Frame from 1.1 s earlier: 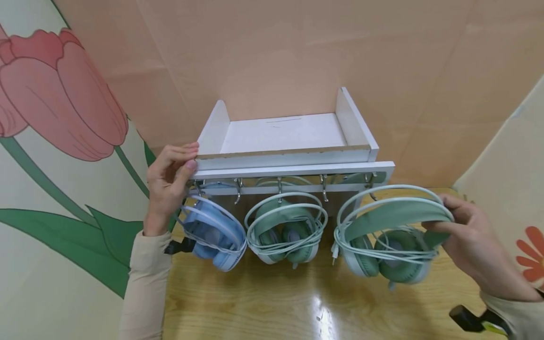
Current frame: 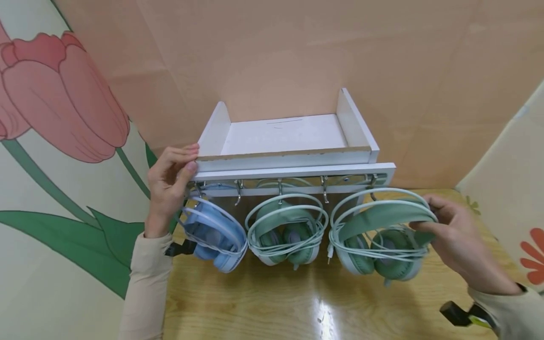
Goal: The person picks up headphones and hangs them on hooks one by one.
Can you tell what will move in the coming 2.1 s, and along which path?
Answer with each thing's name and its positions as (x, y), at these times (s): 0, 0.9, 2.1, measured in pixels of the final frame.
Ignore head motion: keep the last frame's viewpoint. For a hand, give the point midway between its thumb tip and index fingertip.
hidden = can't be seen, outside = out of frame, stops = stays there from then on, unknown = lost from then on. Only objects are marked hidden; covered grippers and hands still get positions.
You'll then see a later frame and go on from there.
right hand: (421, 219) (417, 221) (409, 218)

